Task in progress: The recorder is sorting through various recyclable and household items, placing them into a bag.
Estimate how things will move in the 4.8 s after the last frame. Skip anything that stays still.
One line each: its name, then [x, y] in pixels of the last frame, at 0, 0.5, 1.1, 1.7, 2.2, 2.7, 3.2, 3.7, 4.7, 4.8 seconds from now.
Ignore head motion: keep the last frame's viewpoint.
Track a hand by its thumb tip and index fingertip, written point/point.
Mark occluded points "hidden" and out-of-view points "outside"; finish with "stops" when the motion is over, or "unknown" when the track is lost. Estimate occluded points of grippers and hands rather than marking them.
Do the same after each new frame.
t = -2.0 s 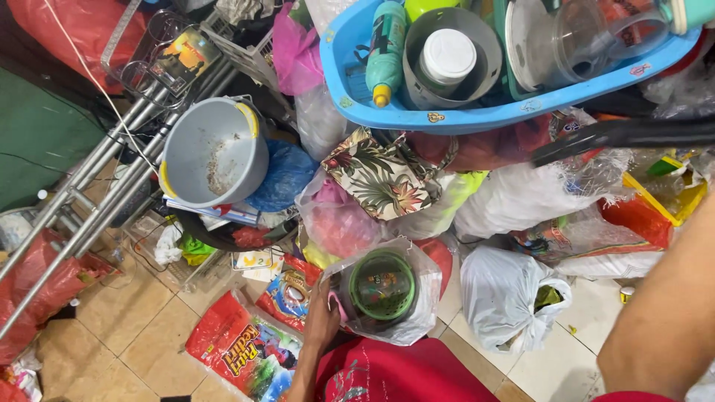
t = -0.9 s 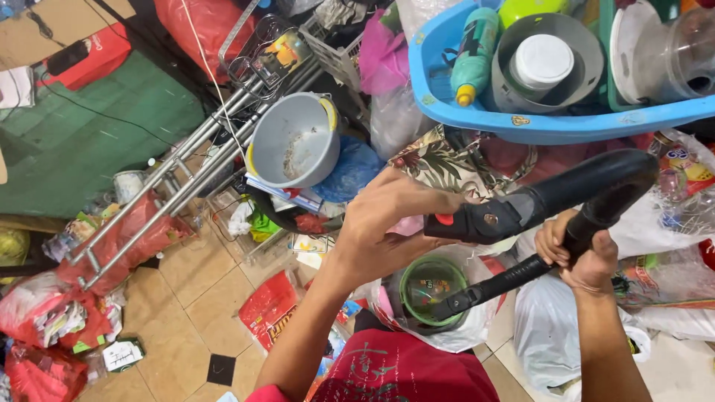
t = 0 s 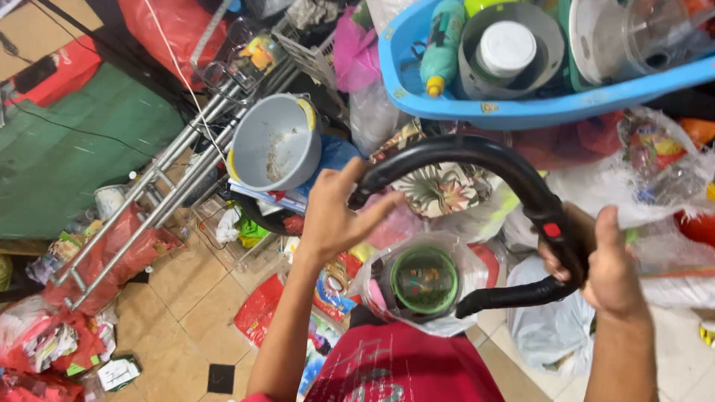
black curved handle half with red release button: [572, 259] [555, 205] [564, 214] [541, 244] [557, 263] [666, 229] [585, 228] [469, 255] [444, 243] [446, 248]
black curved handle half with hollow socket end: [385, 173] [374, 154] [363, 178] [407, 212] [427, 246] [322, 216] [371, 238] [312, 247] [370, 256] [369, 260]
left hand: [399, 201]/[368, 178] [372, 175]/[371, 192] [364, 193]/[364, 205] [432, 237]/[428, 198] [436, 262]/[433, 235] [347, 229]/[337, 206] [399, 235]/[378, 222] [334, 240]/[321, 246] [368, 260]/[364, 253] [369, 263]/[364, 254]
right hand: [613, 212]/[546, 228] [546, 230]/[530, 216] [539, 221]/[542, 225] [523, 252]/[529, 257] [540, 268]/[553, 269] [683, 292]/[697, 317] [572, 264]/[568, 270] [461, 269]/[472, 262] [409, 259]/[398, 243] [413, 260]/[402, 242]

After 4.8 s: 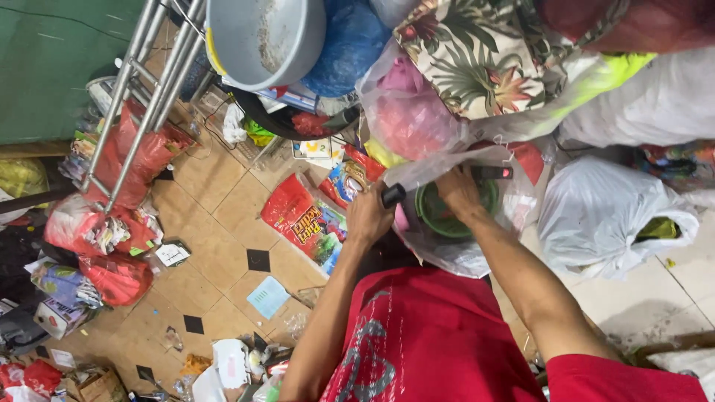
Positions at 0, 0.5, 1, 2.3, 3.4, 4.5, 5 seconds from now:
black curved handle half with red release button: [485, 173] [486, 172] [462, 176] stops
black curved handle half with hollow socket end: [391, 197] [390, 191] [456, 242] [393, 182] [397, 210] [399, 207] [406, 192]
left hand: [390, 200]/[385, 189] [392, 198]/[388, 191] [475, 247]/[470, 219] [370, 239]/[373, 198] [371, 242]/[378, 201] [378, 236]/[377, 198] [380, 236]/[378, 198]
right hand: [443, 185]/[431, 165] [439, 192]/[441, 174] [450, 270]/[443, 237] [399, 190]/[397, 179] [418, 195]/[404, 178] [395, 205]/[391, 190] [413, 205]/[401, 187]

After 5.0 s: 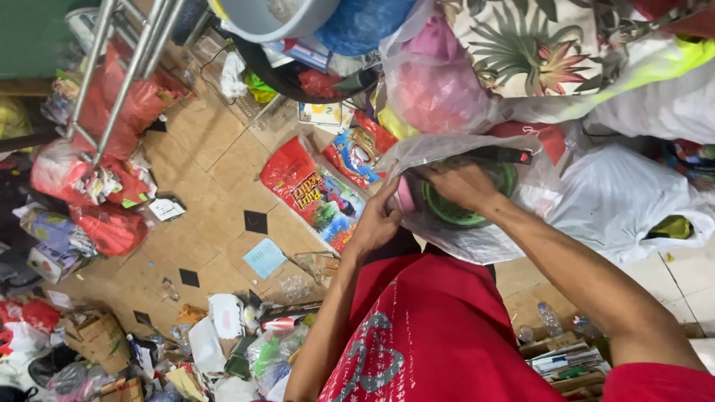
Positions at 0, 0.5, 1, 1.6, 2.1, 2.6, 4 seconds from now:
black curved handle half with hollow socket end: [430, 168] [467, 167] [466, 154] [430, 168] stops
left hand: [395, 212]/[396, 170] [397, 215]/[406, 170] [390, 209]/[398, 168] [380, 209]/[386, 169] [376, 201]/[380, 162] [378, 204]/[382, 165] [385, 220]/[385, 177]
right hand: [432, 181]/[420, 160] [411, 174]/[409, 160] [432, 165]/[424, 151] [679, 106]/[682, 82] outside unknown

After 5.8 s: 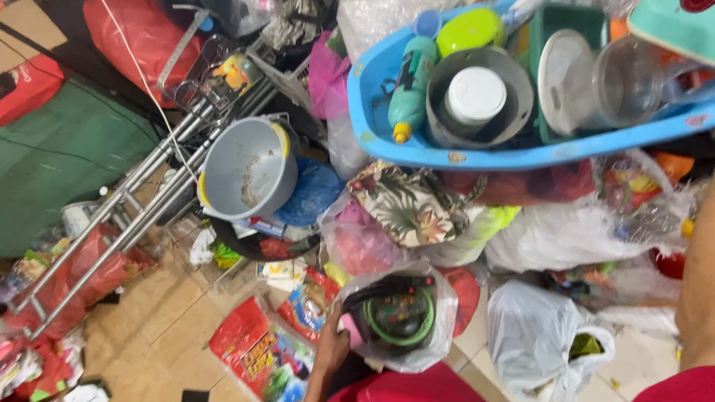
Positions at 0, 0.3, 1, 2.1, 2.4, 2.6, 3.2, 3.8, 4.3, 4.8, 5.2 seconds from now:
dark red handbag: hidden [569, 86] [422, 254] [423, 291] [436, 292] [429, 289] [422, 270] [393, 290] [395, 294] [400, 294] [407, 292]
left hand: [342, 332]/[340, 301] [351, 325]/[345, 301] [465, 294]/[351, 203] [437, 295]/[401, 219] [411, 304]/[404, 223] [410, 303]/[399, 220] [405, 293]/[394, 294] [387, 294]/[374, 297] [387, 309]/[377, 307] [400, 312]/[388, 304] [411, 324]/[396, 312]

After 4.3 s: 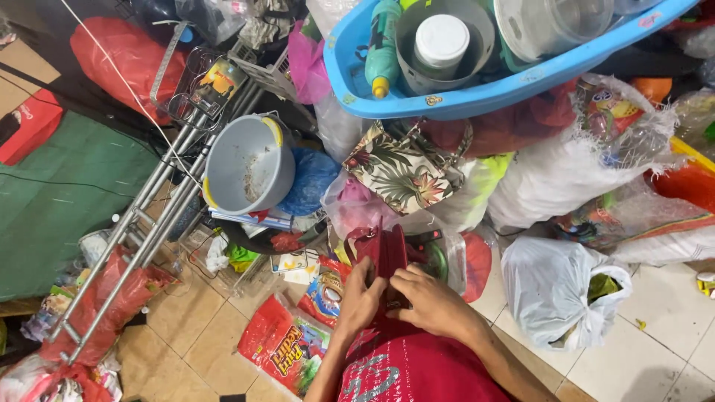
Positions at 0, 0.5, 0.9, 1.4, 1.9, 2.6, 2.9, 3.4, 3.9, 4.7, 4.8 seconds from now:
dark red handbag: [385, 262] [389, 261] [393, 257] [372, 257] [382, 270] [392, 255] [400, 248] [379, 248] stops
left hand: [381, 279]/[371, 279] [391, 278]/[380, 273] [399, 285]/[385, 277] [397, 298]/[382, 285] [393, 311]/[381, 300] [386, 264]/[368, 263] [379, 256]/[365, 258] [339, 216]/[322, 222] [349, 226]/[331, 233] stops
right hand: [394, 316]/[399, 294] [411, 302]/[410, 289] [417, 280]/[420, 270] [406, 265]/[408, 254] [407, 241]/[408, 222] [424, 244]/[431, 233] [392, 303]/[389, 271] [409, 285]/[392, 271] [414, 284]/[398, 270] [390, 309]/[383, 266] [392, 308]/[382, 266]

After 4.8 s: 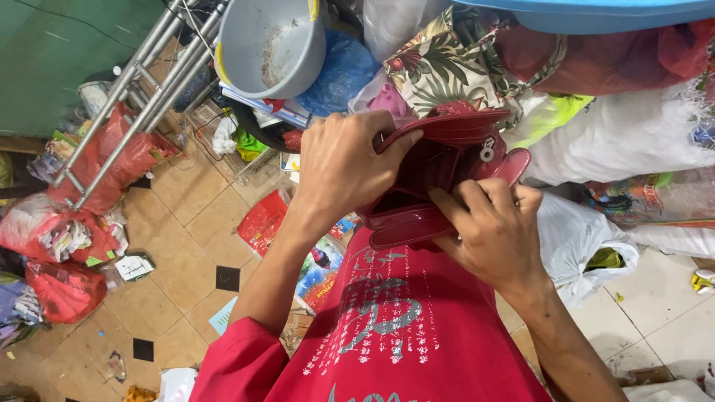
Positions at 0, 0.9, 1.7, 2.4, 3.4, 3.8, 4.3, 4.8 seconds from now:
dark red handbag: [438, 173] [450, 184] [471, 187] [502, 170] [431, 226] [445, 236] [423, 213] [417, 218]
left hand: [420, 134]/[392, 139] [397, 153]/[393, 137] [435, 179]/[423, 155] [443, 146]/[434, 126] [368, 227]/[368, 189] [373, 232]/[369, 194] [374, 233]/[378, 192] [366, 238]/[375, 201]
right hand: [429, 236]/[432, 189] [459, 233]/[440, 211] [476, 239]/[452, 206] [512, 196]/[529, 188] [452, 211]/[436, 203] [452, 214]/[439, 217] [438, 202]/[430, 183] [403, 228]/[409, 192]

